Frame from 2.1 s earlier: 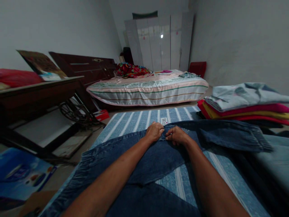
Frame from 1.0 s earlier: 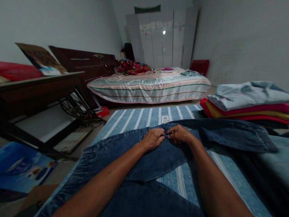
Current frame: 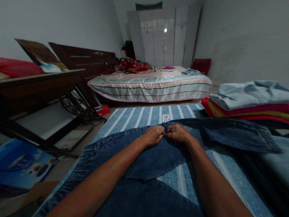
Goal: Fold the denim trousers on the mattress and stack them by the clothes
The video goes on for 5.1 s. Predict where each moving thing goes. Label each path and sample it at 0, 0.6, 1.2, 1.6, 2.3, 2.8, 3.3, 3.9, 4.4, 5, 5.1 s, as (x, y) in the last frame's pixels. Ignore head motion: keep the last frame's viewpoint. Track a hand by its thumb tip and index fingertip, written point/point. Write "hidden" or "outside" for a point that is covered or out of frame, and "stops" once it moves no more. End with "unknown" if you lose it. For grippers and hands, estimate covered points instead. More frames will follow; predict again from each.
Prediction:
left hand: (162, 136)/(164, 136) (159, 138)/(163, 138) (158, 139)/(162, 140) (158, 139)/(162, 142) (161, 137)/(161, 138) (162, 136)/(161, 137) (161, 136)/(163, 137) (158, 139)/(159, 142) (157, 140)/(159, 141) (152, 141)/(158, 140) (153, 139)/(157, 139)

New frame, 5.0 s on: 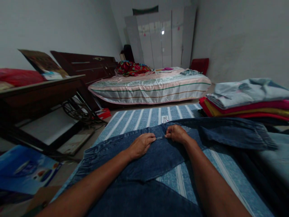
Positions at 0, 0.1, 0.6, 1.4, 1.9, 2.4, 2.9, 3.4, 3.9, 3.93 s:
left hand: (151, 142)/(157, 141) (152, 140)/(156, 141) (157, 139)/(157, 131) (167, 137)/(167, 127) (166, 139)/(165, 125) (167, 131)/(167, 126) (174, 134)/(168, 124) (173, 134)/(168, 124) (171, 135)/(167, 122) (171, 135)/(167, 122)
right hand: (166, 137)/(167, 136) (166, 137)/(167, 136) (167, 136)/(168, 137) (168, 138)/(165, 131) (168, 138)/(165, 129) (168, 139)/(165, 130) (174, 129)/(172, 127) (173, 127)/(171, 127) (167, 131)/(165, 130) (167, 131)/(165, 130)

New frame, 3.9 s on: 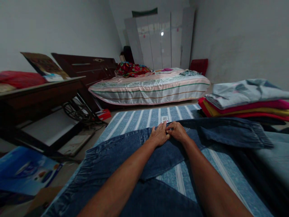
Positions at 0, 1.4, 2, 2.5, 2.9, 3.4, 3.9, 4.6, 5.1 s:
left hand: (170, 135)/(166, 122) (170, 135)/(167, 126) (170, 137)/(164, 123) (164, 137)/(162, 131) (161, 137)/(161, 131) (163, 137)/(163, 138) (164, 136)/(163, 138) (164, 136)/(165, 137) (163, 137)/(163, 138)

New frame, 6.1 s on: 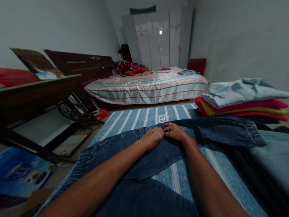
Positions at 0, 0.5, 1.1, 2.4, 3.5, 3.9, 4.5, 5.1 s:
left hand: (160, 136)/(161, 136) (160, 136)/(161, 137) (157, 138)/(157, 139) (155, 141)/(158, 140) (149, 142)/(155, 137) (150, 144)/(156, 140) (163, 148)/(161, 136) (163, 148)/(161, 137)

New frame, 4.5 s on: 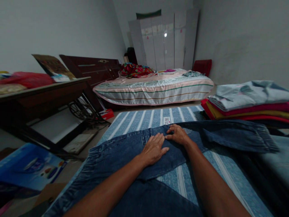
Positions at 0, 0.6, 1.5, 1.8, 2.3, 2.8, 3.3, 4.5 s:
left hand: (168, 149)/(166, 138) (168, 150)/(166, 138) (168, 150)/(167, 139) (168, 150)/(167, 139) (163, 136)/(165, 133) (167, 134)/(166, 127) (169, 135)/(167, 128) (170, 135)/(167, 128)
right hand: (165, 137)/(166, 134) (167, 137)/(166, 134) (168, 137)/(166, 134) (168, 137)/(166, 134) (168, 137)/(166, 133) (168, 137)/(166, 134) (169, 138)/(167, 135) (168, 132)/(166, 135)

